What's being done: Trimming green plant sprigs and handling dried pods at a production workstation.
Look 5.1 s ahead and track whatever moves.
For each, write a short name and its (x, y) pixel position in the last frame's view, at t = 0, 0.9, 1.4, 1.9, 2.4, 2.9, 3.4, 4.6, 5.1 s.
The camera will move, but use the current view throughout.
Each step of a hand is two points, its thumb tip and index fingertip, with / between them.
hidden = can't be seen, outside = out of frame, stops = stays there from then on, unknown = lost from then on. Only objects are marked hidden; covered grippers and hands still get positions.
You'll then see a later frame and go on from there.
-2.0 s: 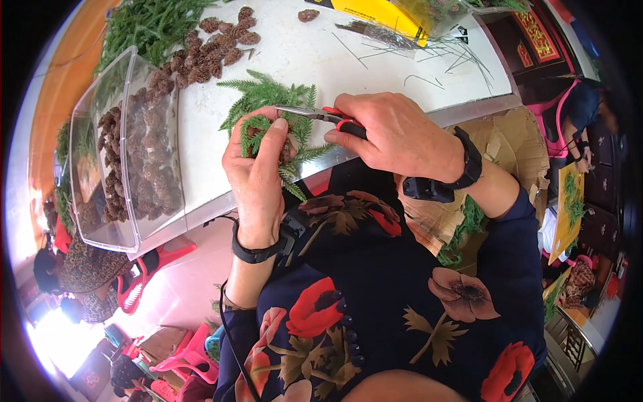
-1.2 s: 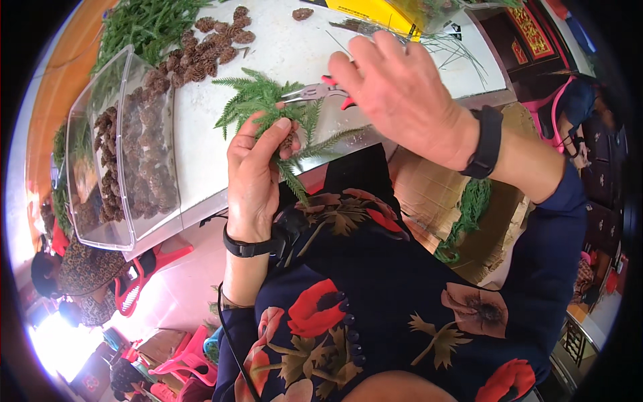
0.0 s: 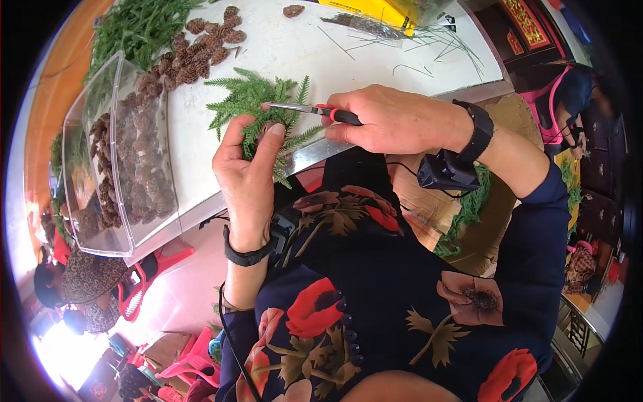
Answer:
green sprig with pine cone attached: (269, 131) (269, 131) (277, 140) (279, 148) (280, 144) (283, 146) (279, 147) (283, 147) (276, 135)
red and black needle-nose pliers: (321, 111) (319, 116) (325, 104) (328, 113) (337, 98) (332, 118) (331, 122) (334, 112) (329, 114)
left hand: (277, 129)/(267, 116) (277, 126)/(267, 109) (270, 125)/(266, 110) (277, 129)/(277, 121) (279, 125)/(281, 118) (278, 127)/(277, 124) (274, 129)/(274, 123) (277, 126)/(279, 118) (281, 129)/(274, 118)
right hand: (331, 138)/(335, 125) (331, 137)/(341, 122) (340, 124)/(341, 103) (347, 130)/(347, 108) (345, 125)/(355, 111) (344, 139)/(357, 121) (348, 141)/(364, 123) (351, 129)/(352, 107) (337, 134)/(343, 118)

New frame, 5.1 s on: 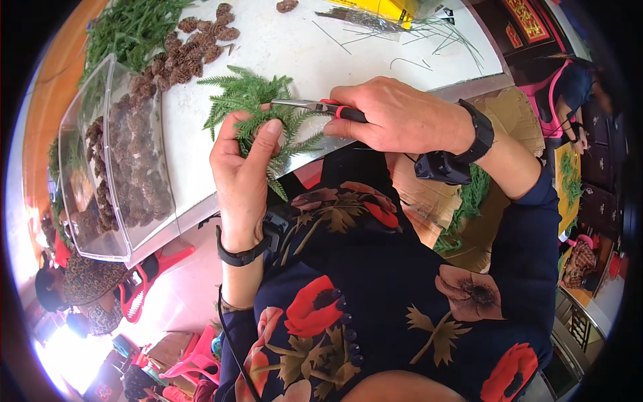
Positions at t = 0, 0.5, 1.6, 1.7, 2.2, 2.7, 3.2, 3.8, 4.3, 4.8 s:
green sprig with pine cone attached: (271, 131) (279, 132) hidden outside outside stops
red and black needle-nose pliers: (327, 108) (324, 102) outside outside hidden (393, 48) (363, 45) stops
small brown pine cone: (286, 6) (286, 6) (286, 6) (286, 6) (286, 6) (286, 6) (286, 6) (286, 6) outside outside
left hand: (276, 124)/(269, 113) (270, 121)/(268, 107) (229, 147)/(211, 135) (231, 145)/(215, 134) (235, 147)/(221, 136) (232, 143)/(215, 132) (227, 111)/(210, 105) (213, 50)/(196, 53) (292, 7)/(285, 0) outside
right hand: (334, 128)/(340, 112) (333, 124)/(339, 107) outside outside outside (395, 67)/(403, 47) (362, 63)/(369, 42) (342, 17)/(346, 17) (339, 1)/(340, 5) outside

